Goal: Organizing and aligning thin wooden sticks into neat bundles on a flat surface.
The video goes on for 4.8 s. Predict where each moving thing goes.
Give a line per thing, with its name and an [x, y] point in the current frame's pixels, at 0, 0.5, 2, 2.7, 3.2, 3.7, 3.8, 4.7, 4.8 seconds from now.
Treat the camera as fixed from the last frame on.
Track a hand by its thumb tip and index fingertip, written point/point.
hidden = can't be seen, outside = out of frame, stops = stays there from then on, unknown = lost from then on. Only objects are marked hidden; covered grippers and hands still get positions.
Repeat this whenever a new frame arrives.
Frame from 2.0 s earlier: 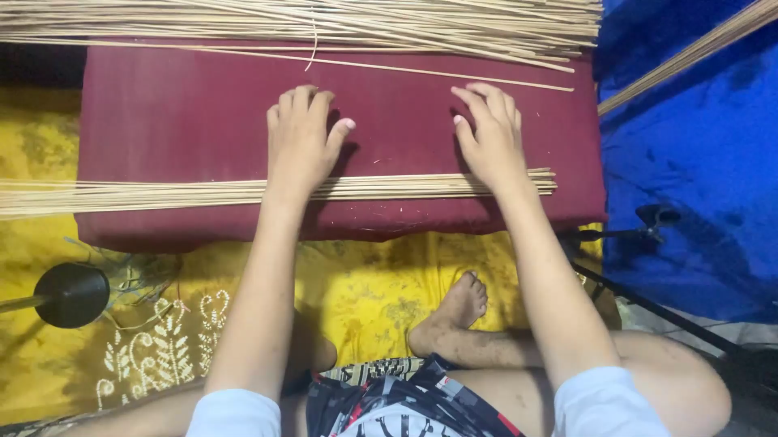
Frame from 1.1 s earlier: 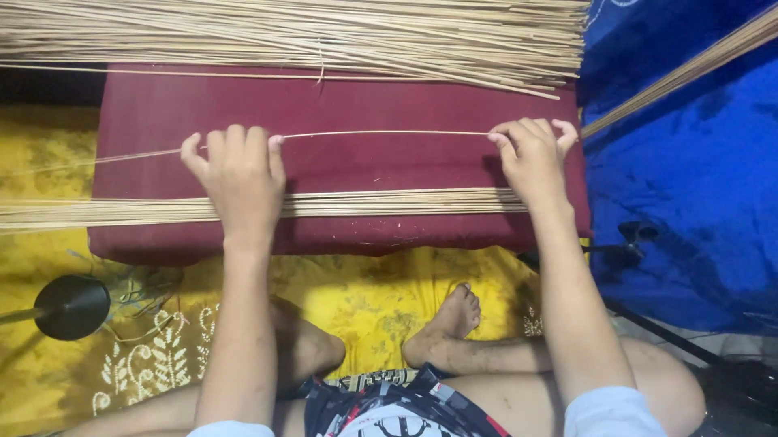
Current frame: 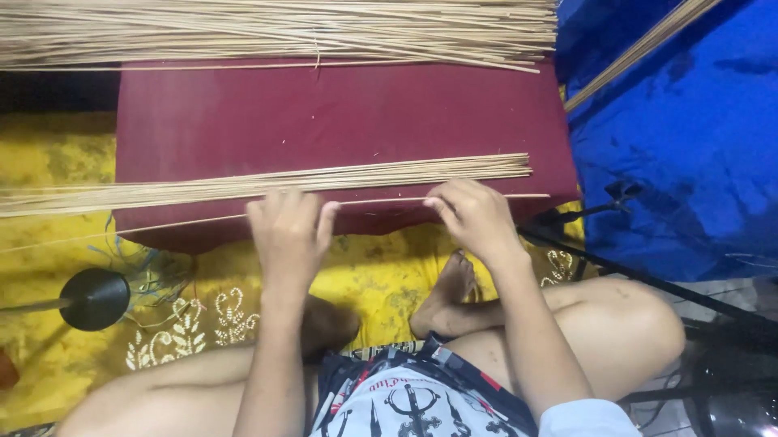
thin wooden stick: [261, 214] [292, 200] [310, 199] [272, 231] [283, 210] [288, 209] [280, 219] [289, 184] [285, 185]
left hand: [334, 207]/[317, 215] [375, 209]/[363, 215] [306, 202]/[299, 204] [343, 220]/[339, 221] [319, 209]/[319, 207] [294, 206]/[291, 206] [322, 212]/[319, 211] [282, 187]/[276, 187] [307, 188]/[303, 187]
right hand: [428, 200]/[428, 202] [409, 210]/[407, 211] [443, 190]/[439, 188] [418, 208]/[417, 207] [425, 198]/[421, 198] [468, 187]/[464, 186] [455, 196]/[453, 193] [459, 187]/[454, 185] [445, 184]/[442, 182]

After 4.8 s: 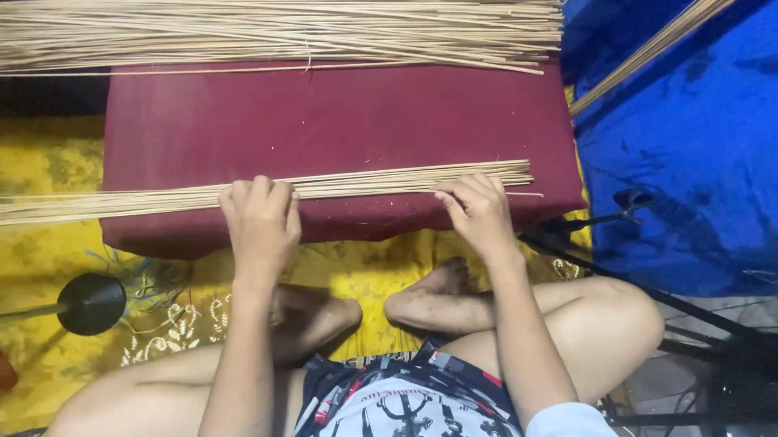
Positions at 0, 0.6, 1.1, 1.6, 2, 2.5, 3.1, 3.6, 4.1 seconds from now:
small bundle of wooden sticks: [261, 191] [275, 186] [273, 191] [274, 193] [275, 195] [285, 192] [290, 196] [293, 193] [294, 191]
left hand: [293, 197]/[288, 196] [313, 187]/[300, 168] [310, 183]/[297, 171] [308, 183]/[297, 171] [331, 201]/[307, 183] [327, 203]/[303, 192] [331, 198]/[300, 197] stops
right hand: [438, 194]/[434, 191] [445, 172]/[434, 163] [493, 193]/[493, 167] [490, 198]/[500, 182] [497, 199]/[510, 186] [541, 150]/[521, 144] [546, 145]/[522, 135] [544, 162]/[538, 151] [495, 188]/[510, 170]

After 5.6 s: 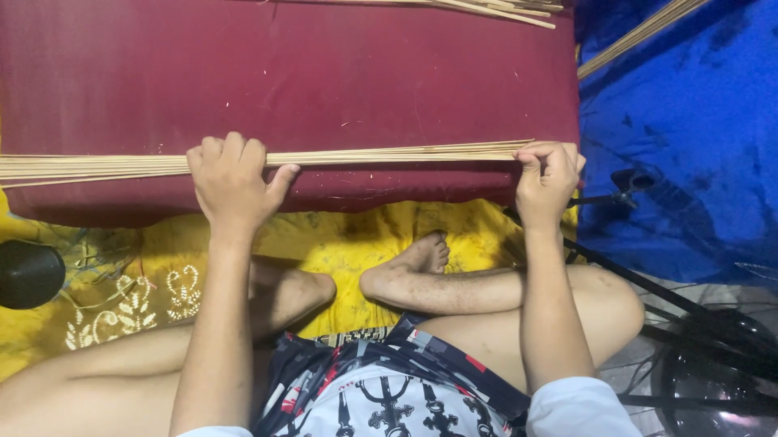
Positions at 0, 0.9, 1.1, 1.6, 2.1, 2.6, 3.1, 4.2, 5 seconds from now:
small bundle of wooden sticks: [249, 160] [248, 161] [249, 161] [249, 162] [248, 162] [250, 162] [249, 163] [237, 178] [244, 175]
left hand: [299, 164]/[255, 164] [300, 164]/[256, 164] [300, 164]/[256, 164] [298, 164]/[256, 165] [299, 164]/[255, 165] [300, 168]/[260, 164] [300, 168]/[259, 164] [282, 193]/[250, 180] [280, 186]/[255, 177]
right hand: [520, 154]/[522, 158] [550, 141]/[545, 146] [592, 136]/[584, 143] [552, 165]/[559, 143] [598, 146]/[569, 135] [582, 135]/[561, 115] [559, 137]/[540, 120] [588, 135]/[542, 112] [606, 163]/[577, 128]

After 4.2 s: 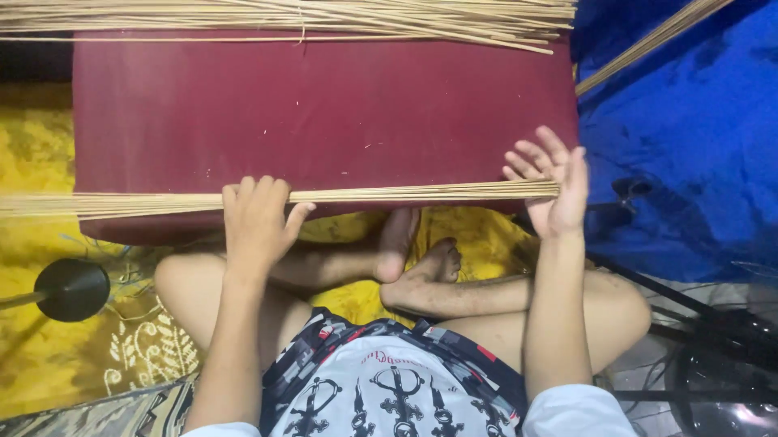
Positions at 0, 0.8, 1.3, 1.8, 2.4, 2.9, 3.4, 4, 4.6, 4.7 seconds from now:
small bundle of wooden sticks: [274, 198] [280, 195] [279, 207] [271, 208] [259, 198] [255, 189] [249, 183] [228, 187] stops
left hand: [311, 210]/[284, 199] [310, 203]/[289, 196] [310, 197]/[290, 210] [281, 190]/[267, 210] [277, 178]/[264, 195] [312, 187]/[281, 191] [318, 177]/[286, 152] [292, 104]/[265, 69] [291, 104]/[262, 63] [290, 105]/[264, 63]
right hand: [584, 150]/[543, 131] [603, 174]/[575, 144] [593, 161]/[579, 171] [577, 148]/[514, 150] [446, 182]/[463, 164] [449, 182]/[468, 162] [443, 161]/[452, 139] [382, 69]/[376, 33] [389, 71]/[390, 64] [390, 70]/[393, 63]

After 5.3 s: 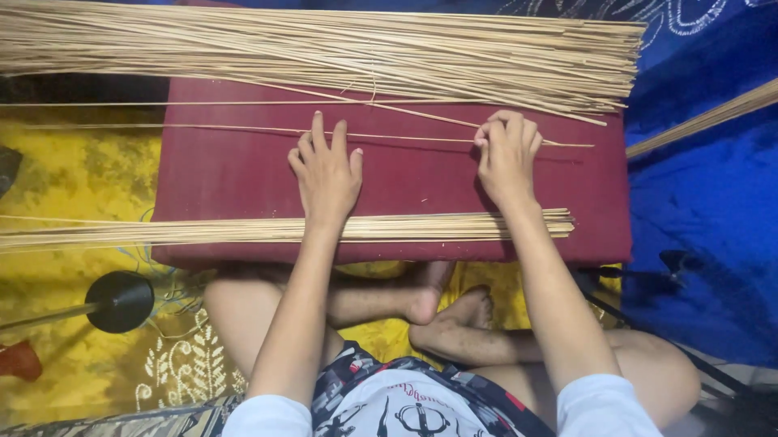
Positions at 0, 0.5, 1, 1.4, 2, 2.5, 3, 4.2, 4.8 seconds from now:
thin wooden stick: [304, 131] [311, 171] [320, 261] [340, 259] [344, 278] [361, 277] [385, 259] [383, 275] [388, 268]
left hand: [357, 156]/[342, 125] [351, 174]/[341, 170] [343, 260]/[329, 258] [317, 264]/[312, 261] [375, 278]/[372, 275] [413, 269]/[411, 276] [307, 246]/[308, 248] [371, 274]/[365, 273] [343, 271]/[343, 273]
right hand: [478, 142]/[483, 142] [524, 195]/[523, 196] [528, 258]/[529, 254] [546, 254]/[544, 254] [507, 278]/[504, 276] [492, 285]/[491, 283] [536, 266]/[534, 269] [468, 280]/[468, 281] [513, 269]/[511, 270]

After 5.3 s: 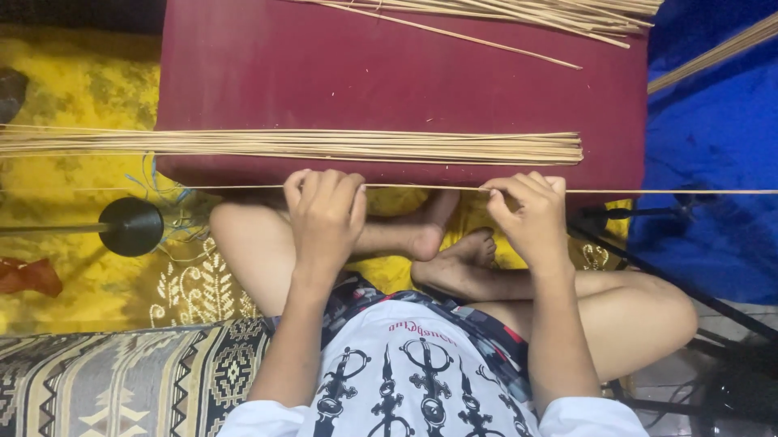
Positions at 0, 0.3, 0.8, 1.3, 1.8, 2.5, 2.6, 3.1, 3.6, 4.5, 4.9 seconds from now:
thin wooden stick: [438, 187] [448, 188] [415, 191] [397, 202] [419, 199] [441, 202] [455, 201] [477, 200] [472, 203] [461, 200] [473, 192]
left hand: [362, 185]/[361, 182] [353, 182]/[347, 182] [355, 185]/[352, 184] [389, 196]/[383, 199] [418, 194]/[410, 196] [430, 199]/[431, 198] [411, 194]/[412, 194] [378, 181]/[379, 182] [396, 196]/[397, 192] [422, 192]/[420, 188] [359, 184]/[356, 186]
right hand: [489, 191]/[483, 192] [487, 193]/[476, 192] [501, 199]/[486, 191] [480, 208]/[466, 192] [477, 202]/[474, 200] [473, 203]/[473, 201] [481, 202]/[479, 201] [486, 200]/[484, 199] [473, 206]/[469, 202] [472, 201]/[470, 199] [503, 195]/[500, 192]

